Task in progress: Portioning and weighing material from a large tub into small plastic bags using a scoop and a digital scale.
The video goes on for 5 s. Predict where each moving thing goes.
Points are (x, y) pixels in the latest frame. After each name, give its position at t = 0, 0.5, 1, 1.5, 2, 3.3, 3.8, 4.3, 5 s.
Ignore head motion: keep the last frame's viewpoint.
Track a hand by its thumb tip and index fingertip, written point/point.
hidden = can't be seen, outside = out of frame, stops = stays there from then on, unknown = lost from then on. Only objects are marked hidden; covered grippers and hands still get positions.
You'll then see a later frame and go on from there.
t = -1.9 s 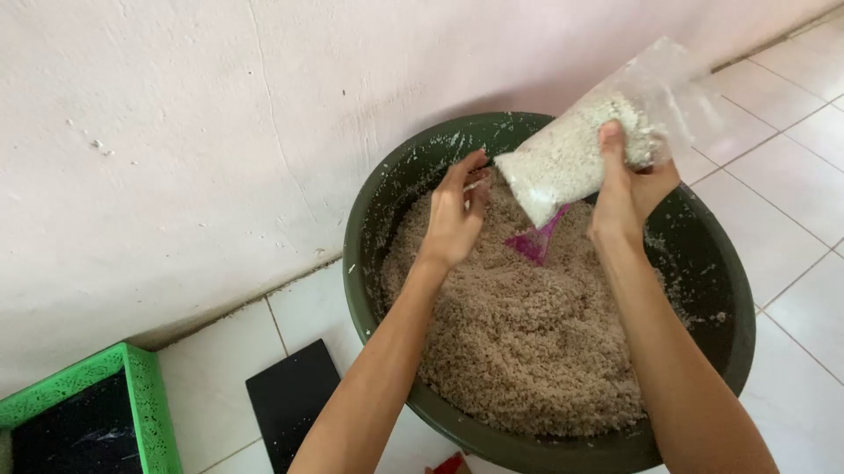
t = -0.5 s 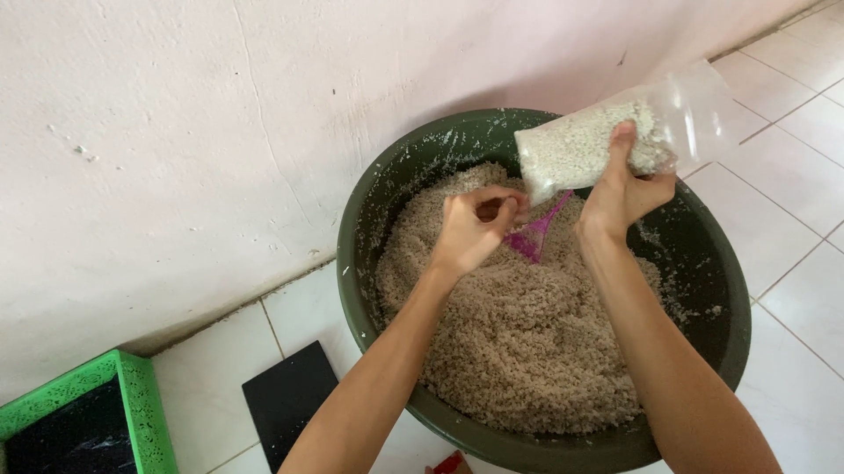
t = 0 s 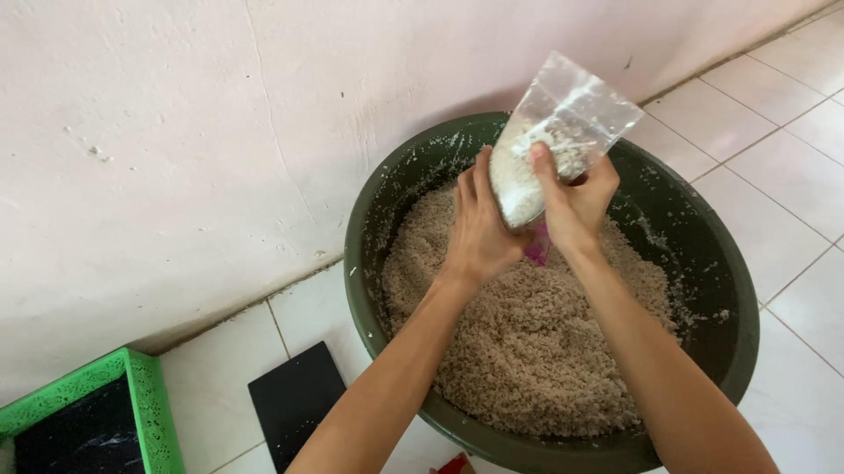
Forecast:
clear zip bag of white granules: (554, 136) (519, 136) (519, 135) (528, 140) (536, 145) (539, 156) (524, 148) (535, 156) (568, 209)
left hand: (526, 231)/(486, 148) (506, 217)/(458, 153) (501, 214)/(456, 152) (503, 220)/(466, 154) (507, 223)/(472, 153) (464, 225)/(475, 154) (472, 218)/(456, 150) (469, 220)/(465, 151) (495, 250)/(511, 179)
right hand: (531, 146)/(552, 150) (565, 136)/(543, 154) (534, 182)/(538, 173) (531, 198)/(557, 122) (569, 134)/(611, 122) (596, 147)/(609, 142) (589, 151)/(598, 143) (628, 146)/(625, 136) (609, 155)/(622, 143)

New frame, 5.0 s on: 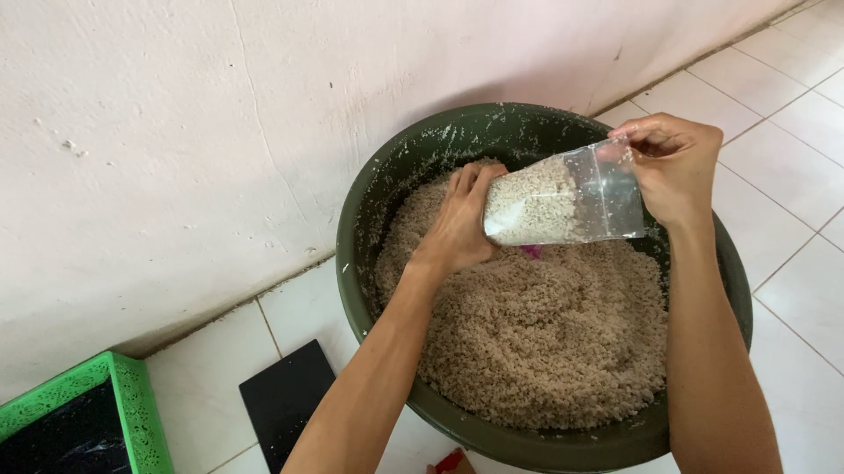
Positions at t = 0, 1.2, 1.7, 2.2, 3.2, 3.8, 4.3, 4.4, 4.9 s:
clear zip bag of white granules: (561, 198) (541, 150) (547, 164) (532, 145) (489, 122) (478, 109) (498, 111) (506, 113) (568, 110)
left hand: (487, 241)/(503, 169) (459, 216)/(470, 142) (469, 216)/(483, 148) (463, 211)/(464, 141) (522, 192)/(463, 125) (507, 175)/(433, 118) (514, 183)/(445, 121) (515, 187)/(450, 123) (520, 185)/(487, 127)
right hand: (601, 142)/(614, 131) (647, 156)/(626, 135) (608, 125)/(603, 120) (633, 120)/(638, 114) (522, 205)/(493, 139) (518, 224)/(489, 202) (532, 220)/(518, 173) (509, 204)/(509, 149) (509, 160)/(538, 129)

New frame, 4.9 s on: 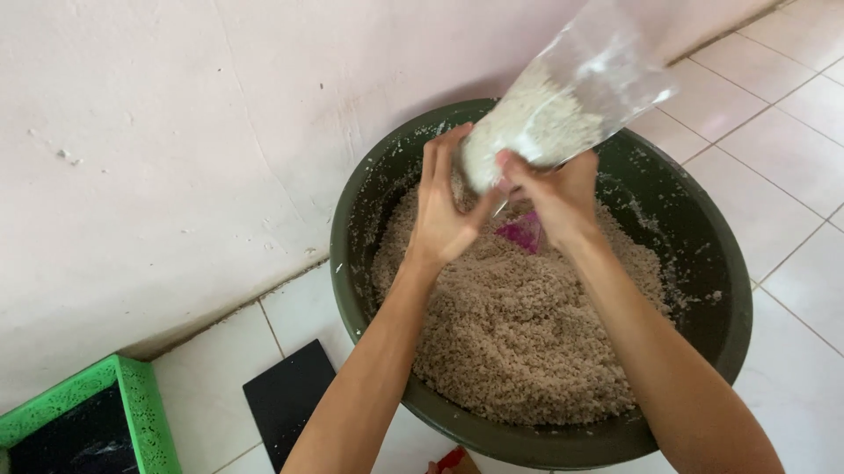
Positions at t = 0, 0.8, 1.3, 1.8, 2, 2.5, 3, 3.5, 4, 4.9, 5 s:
clear zip bag of white granules: (554, 105) (592, 97) (512, 121) (490, 116) (505, 120) (503, 152) (257, 393) (262, 419) (272, 421) (283, 419) (283, 418)
left hand: (508, 182)/(473, 125) (495, 214)/(486, 172) (523, 212)/(457, 129) (509, 196)/(431, 125) (510, 203)/(449, 121) (432, 212)/(427, 170) outside/(191, 419) outside/(233, 462) outside/(243, 444) (241, 466)/(244, 448) (239, 467)/(244, 448)
right hand: (497, 158)/(526, 125) (528, 135)/(562, 101) (502, 206)/(508, 133) (530, 211)/(524, 171) (506, 205)/(510, 119) (491, 203)/(497, 149) outside/(230, 410) (245, 461)/(275, 444) (264, 461)/(263, 412) (303, 460)/(288, 399) (299, 462)/(291, 398)

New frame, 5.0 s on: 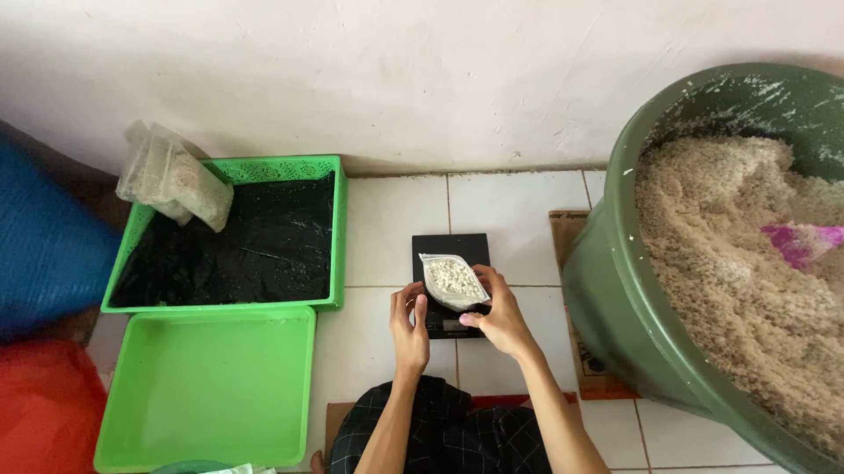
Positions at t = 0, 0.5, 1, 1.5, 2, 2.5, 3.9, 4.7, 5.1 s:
clear zip bag of white granules: (454, 282) (472, 286) stops
left hand: (421, 295)/(423, 284) (412, 294)/(418, 287) (633, 274)/(629, 259) outside outside outside outside outside outside
right hand: (460, 322)/(473, 269) (487, 309)/(488, 269) (714, 323)/(720, 286) outside outside outside outside outside outside

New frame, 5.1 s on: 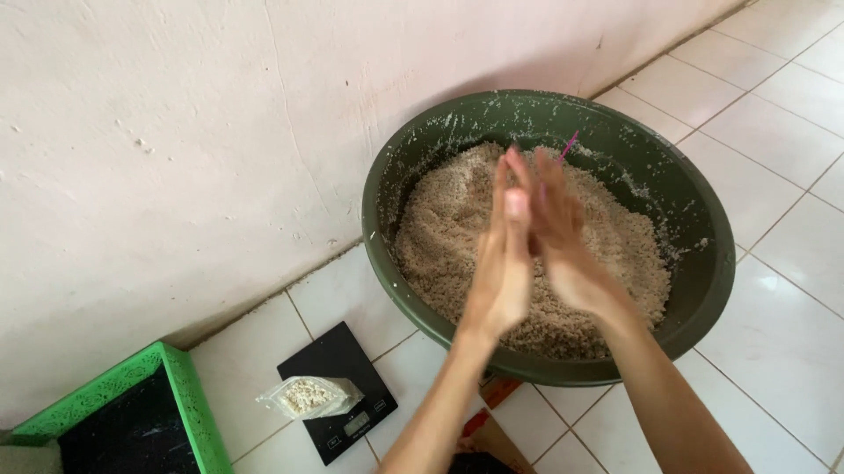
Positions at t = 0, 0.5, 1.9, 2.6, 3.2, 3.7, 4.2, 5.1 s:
left hand: (512, 194)/(500, 149) (549, 223)/(537, 168) (563, 286)/(559, 228) (533, 298)/(550, 248) (446, 307)/(451, 293) (332, 429)/(323, 421) (310, 420)/(286, 389) (293, 424)/(285, 410)
right hand: (513, 209)/(511, 154) (697, 195)/(588, 130) (538, 271)/(588, 132) (546, 249)/(562, 149) (466, 287)/(479, 257) (365, 381)/(373, 361) (342, 392)/(345, 373) (363, 367)/(361, 357)

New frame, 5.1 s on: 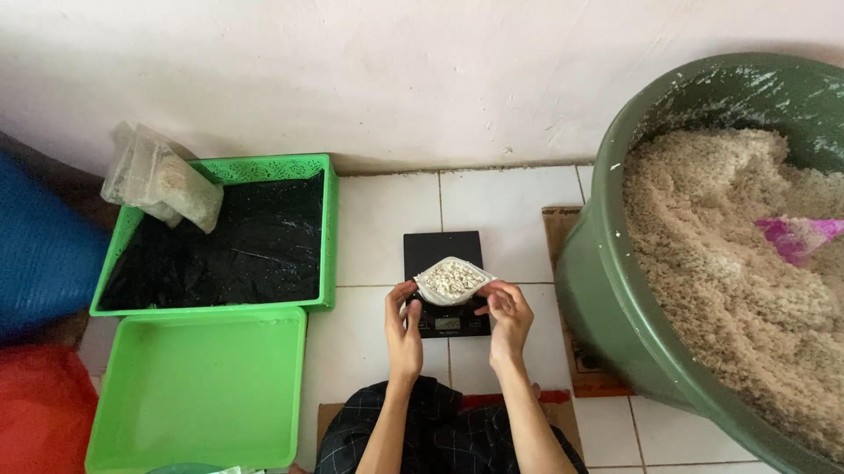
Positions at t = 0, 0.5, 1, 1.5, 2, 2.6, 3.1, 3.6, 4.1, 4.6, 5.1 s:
left hand: (415, 301)/(411, 284) (417, 292)/(418, 284) (426, 273)/(429, 272) (419, 268)/(430, 273) (425, 272)/(430, 274) (426, 269)/(438, 271) (426, 273)/(438, 275) (437, 269)/(444, 272) (444, 273)/(442, 274) (437, 271)/(446, 271) (420, 271)/(428, 272)
right hand: (491, 292)/(492, 282) (488, 294)/(493, 281) (475, 269)/(476, 266) (489, 264)/(482, 270) (479, 273)/(481, 269) (489, 269)/(478, 274) (479, 272)/(474, 276) (483, 262)/(468, 272) (470, 267)/(467, 273) (466, 265)/(462, 275) (477, 272)/(474, 277)

